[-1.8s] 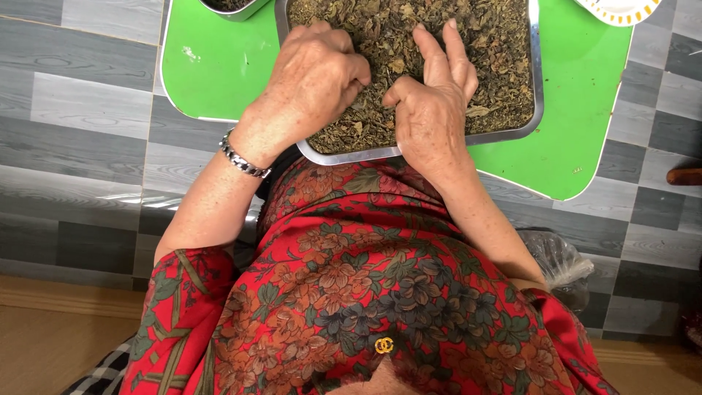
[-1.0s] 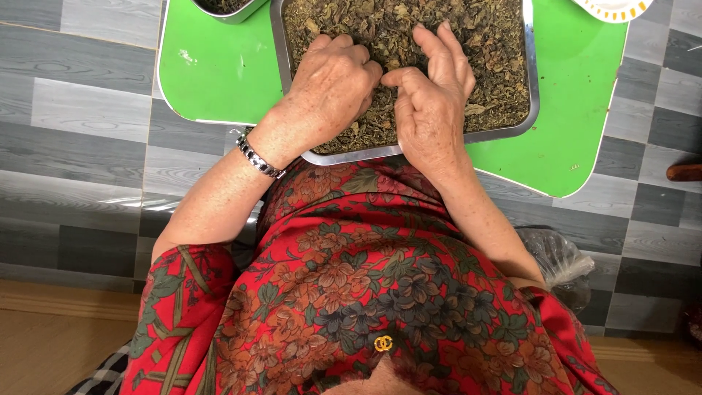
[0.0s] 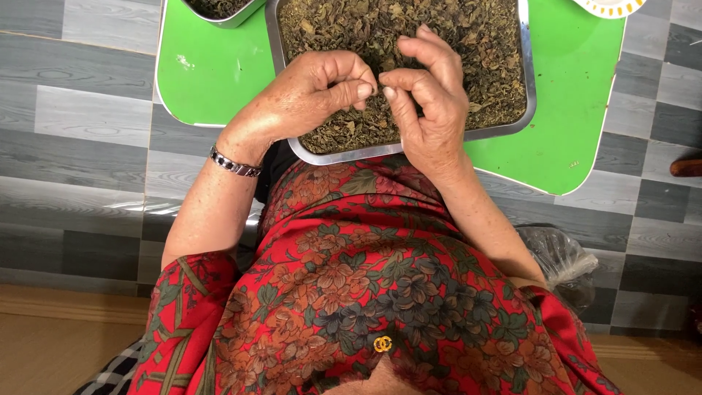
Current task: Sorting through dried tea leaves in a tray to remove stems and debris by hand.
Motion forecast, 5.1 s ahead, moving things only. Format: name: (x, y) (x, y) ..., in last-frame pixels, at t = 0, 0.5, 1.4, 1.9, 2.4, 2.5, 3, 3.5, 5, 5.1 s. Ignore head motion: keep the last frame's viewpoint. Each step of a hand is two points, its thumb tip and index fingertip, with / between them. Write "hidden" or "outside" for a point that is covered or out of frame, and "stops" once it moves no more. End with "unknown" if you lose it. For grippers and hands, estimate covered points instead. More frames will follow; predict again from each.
left hand: (369, 88)/(370, 95) (353, 61)/(359, 66) (355, 86)/(350, 65) (331, 63)/(344, 50) (306, 45)/(324, 49) (309, 53)/(321, 47) (345, 85)/(340, 86) (367, 117)/(362, 97) (324, 75)/(325, 73) (331, 86)/(333, 83)
right hand: (391, 82)/(385, 78) (397, 77)/(392, 73) (401, 75)/(397, 67) (401, 75)/(398, 66) (401, 73)/(397, 67) (399, 74)/(396, 67) (379, 92)/(378, 82) stops

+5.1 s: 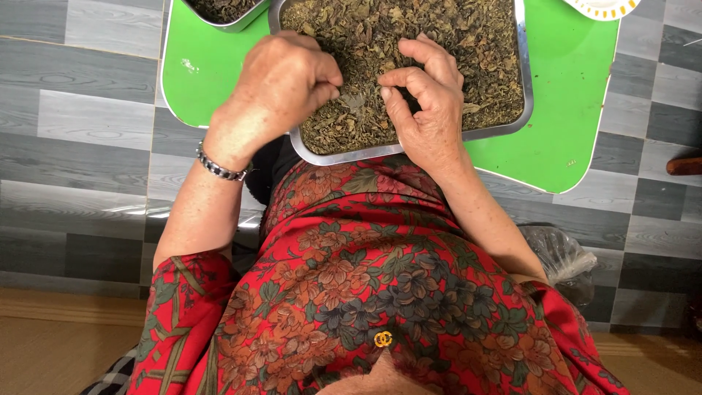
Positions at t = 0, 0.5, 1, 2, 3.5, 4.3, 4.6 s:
left hand: (334, 87)/(336, 84) (348, 86)/(340, 74) (362, 109)/(362, 103) (375, 87)/(375, 92) (378, 89)/(381, 74) outside/(301, 5) outside

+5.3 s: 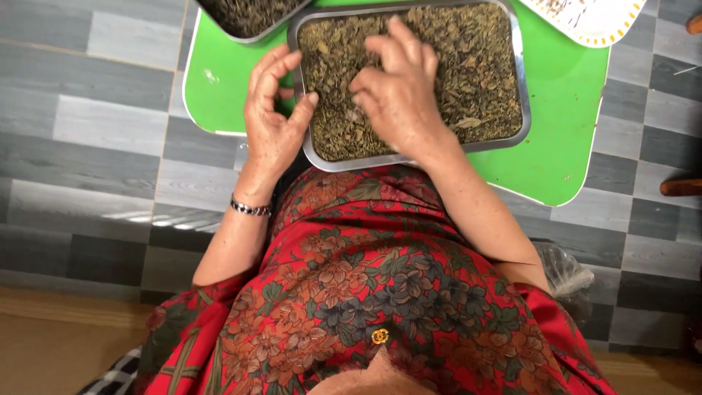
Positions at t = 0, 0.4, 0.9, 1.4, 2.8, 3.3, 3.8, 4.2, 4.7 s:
left hand: (313, 93)/(297, 56) (311, 96)/(302, 61) (310, 96)/(305, 64) (310, 95)/(307, 67) (309, 93)/(307, 68) (374, 104)/(366, 76) (372, 77)/(371, 64) (346, 59)/(344, 49) (306, 75)/(303, 64)
right hand: (353, 98)/(360, 95) (359, 107)/(350, 104) (355, 97)/(360, 102) (352, 109)/(352, 108) (357, 94)/(359, 102) (383, 79)/(383, 70) (381, 81)/(376, 71) (374, 82)/(374, 76) (358, 108)/(340, 80)

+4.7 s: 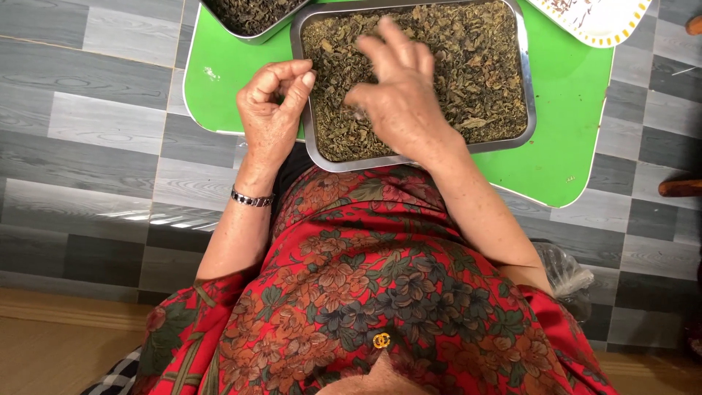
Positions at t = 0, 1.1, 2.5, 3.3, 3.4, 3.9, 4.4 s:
left hand: (310, 75)/(306, 64) (346, 99)/(355, 106) (340, 90)/(338, 101) (357, 97)/(353, 95) (356, 92)/(358, 100) (360, 84)/(351, 91) (362, 84)/(368, 91)
right hand: (361, 109)/(343, 81) (384, 107)/(378, 89) (380, 112)/(380, 93) (384, 108)/(381, 92) (383, 107)/(384, 93) (384, 106)/(384, 92) (381, 88)/(382, 87)

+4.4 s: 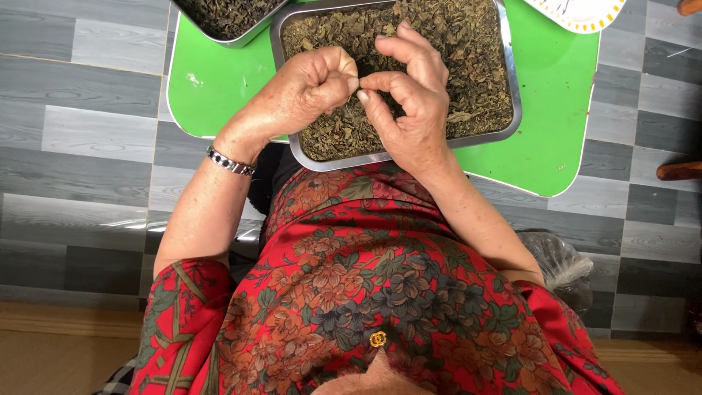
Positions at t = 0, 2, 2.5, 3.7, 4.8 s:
left hand: (345, 85)/(350, 91) (350, 107)/(351, 111) (352, 111)/(346, 115) (346, 114)/(364, 126) (354, 104)/(356, 106)

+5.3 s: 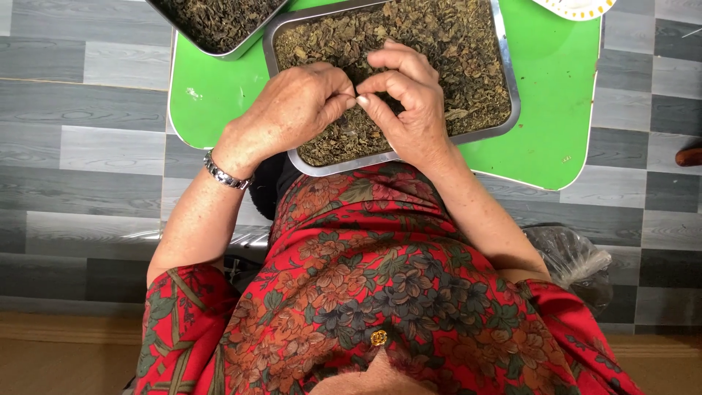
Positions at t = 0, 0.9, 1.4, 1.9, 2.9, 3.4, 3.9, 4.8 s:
right hand: (357, 95)/(362, 84) (369, 83)/(367, 79) (376, 79)/(374, 74) (374, 81)/(372, 77) (373, 82)/(371, 77) (374, 82)/(372, 78) (374, 83)/(372, 78) (366, 90)/(365, 77)

